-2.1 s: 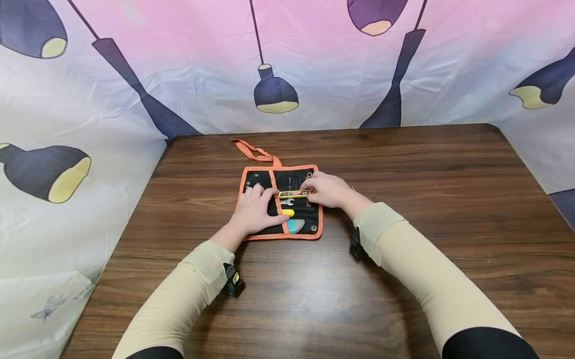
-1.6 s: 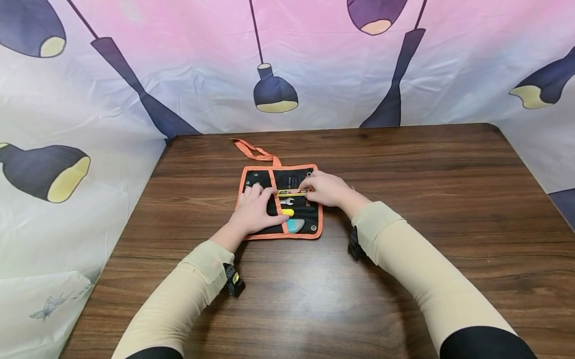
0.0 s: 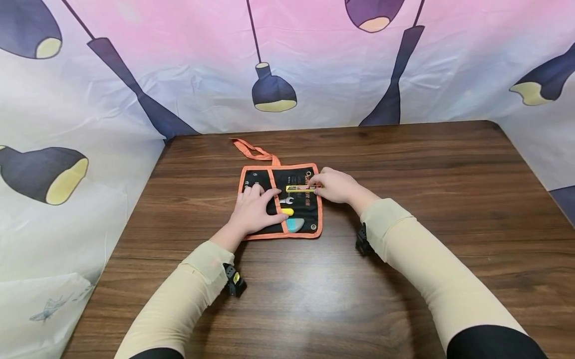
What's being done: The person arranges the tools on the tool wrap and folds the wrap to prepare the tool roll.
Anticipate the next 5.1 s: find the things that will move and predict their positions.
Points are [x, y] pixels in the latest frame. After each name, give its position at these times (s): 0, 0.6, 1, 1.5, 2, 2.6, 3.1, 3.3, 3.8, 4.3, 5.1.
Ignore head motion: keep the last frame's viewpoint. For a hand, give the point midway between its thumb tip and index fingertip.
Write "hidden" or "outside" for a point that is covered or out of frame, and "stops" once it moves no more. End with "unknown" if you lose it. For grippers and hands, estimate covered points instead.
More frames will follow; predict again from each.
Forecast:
yellow utility knife: [304, 188] [293, 191] [293, 189] [293, 190] [295, 189] [293, 188] [287, 190] [289, 192] [288, 191] [284, 193] [280, 193]
right hand: [303, 188] [292, 191] [291, 189] [291, 189] [302, 188] [297, 188] [290, 191] [295, 193] [293, 193] [283, 194] [274, 193]

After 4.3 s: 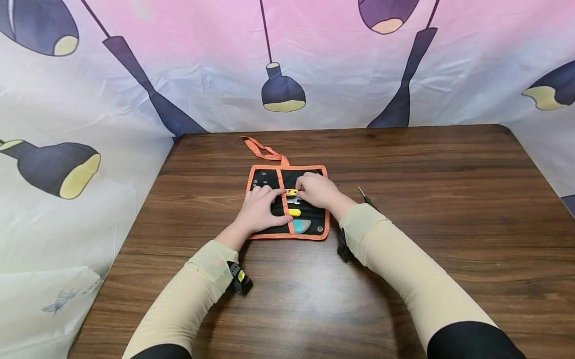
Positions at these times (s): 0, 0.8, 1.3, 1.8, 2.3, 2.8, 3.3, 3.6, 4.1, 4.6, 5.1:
black-handled screwdriver: [367, 199] [367, 199] [367, 199] [367, 199] [367, 199] [367, 199] [377, 208] [377, 207] [375, 204] [372, 199] [358, 191]
right hand: [290, 193] [282, 193] [281, 194] [296, 184] [325, 187] [351, 194] [363, 208] [366, 211] [371, 208] [367, 203] [352, 194]

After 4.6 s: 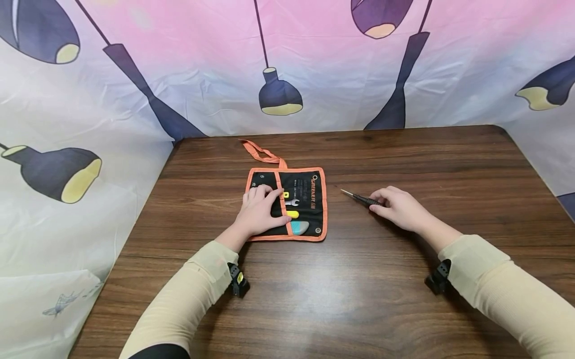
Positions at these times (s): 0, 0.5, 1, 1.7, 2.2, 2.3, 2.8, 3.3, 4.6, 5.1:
black-handled screwdriver: [363, 199] [349, 192] [328, 184] [308, 183] [301, 185] [299, 184] [292, 183] stops
right hand: [364, 204] [349, 195] [329, 188] [311, 185] [303, 185] [301, 185] [293, 185] [287, 186] [297, 185] [293, 184]

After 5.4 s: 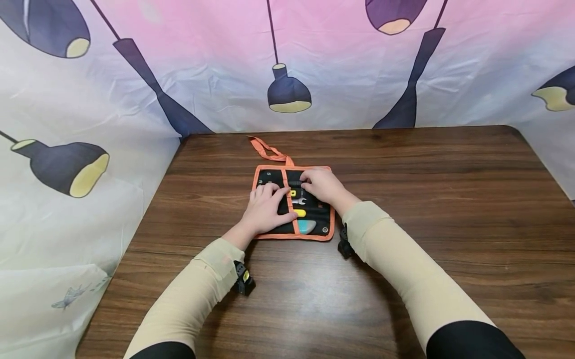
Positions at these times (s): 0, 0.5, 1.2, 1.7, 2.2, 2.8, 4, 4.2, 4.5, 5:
black tool wrap with orange trim: [293, 203] [293, 203] [293, 203] [292, 202] [293, 202] [295, 204] [309, 205] stops
black-handled screwdriver: [297, 183] [294, 183] [291, 183] [291, 183] [291, 183] [295, 185] [310, 187] stops
left hand: [286, 201] [287, 202] [286, 203] [286, 202] [286, 203] [288, 203] [303, 205] [300, 206] [293, 213] [286, 230]
right hand: [294, 183] [288, 183] [285, 183] [283, 183] [284, 183] [290, 186] [312, 204] [315, 210] [319, 217] [324, 228]

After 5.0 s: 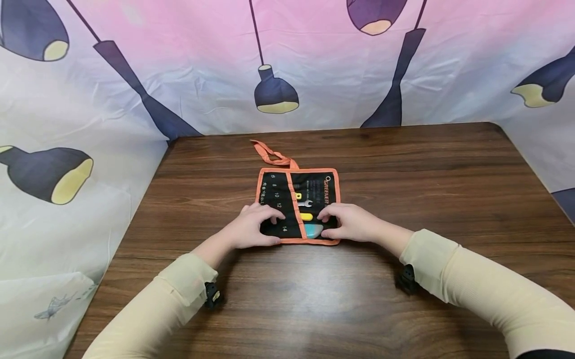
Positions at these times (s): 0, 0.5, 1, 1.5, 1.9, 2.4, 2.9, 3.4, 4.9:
black tool wrap with orange trim: [298, 205] [298, 206] [298, 205] [298, 200] [298, 195] stops
left hand: [275, 230] [272, 238] [272, 235] [271, 223] [272, 215] [273, 207] [273, 196] [273, 203] [272, 206]
right hand: [313, 227] [312, 234] [310, 237] [309, 227] [313, 214] [316, 201] [315, 194] [315, 193] [309, 202]

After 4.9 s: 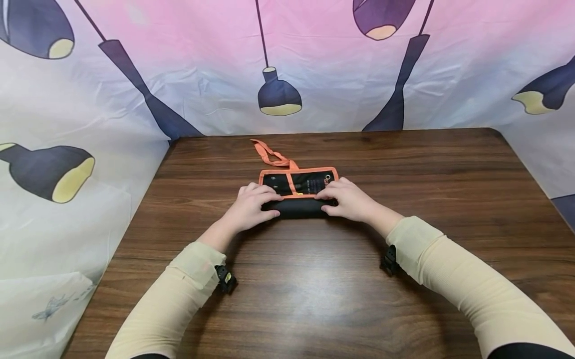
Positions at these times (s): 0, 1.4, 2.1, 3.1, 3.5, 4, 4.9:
left hand: [273, 207] [276, 212] [275, 211] [282, 205] [282, 200] [284, 198] [284, 192]
right hand: [311, 203] [308, 211] [310, 212] [312, 205] [310, 204] [310, 198] [312, 190]

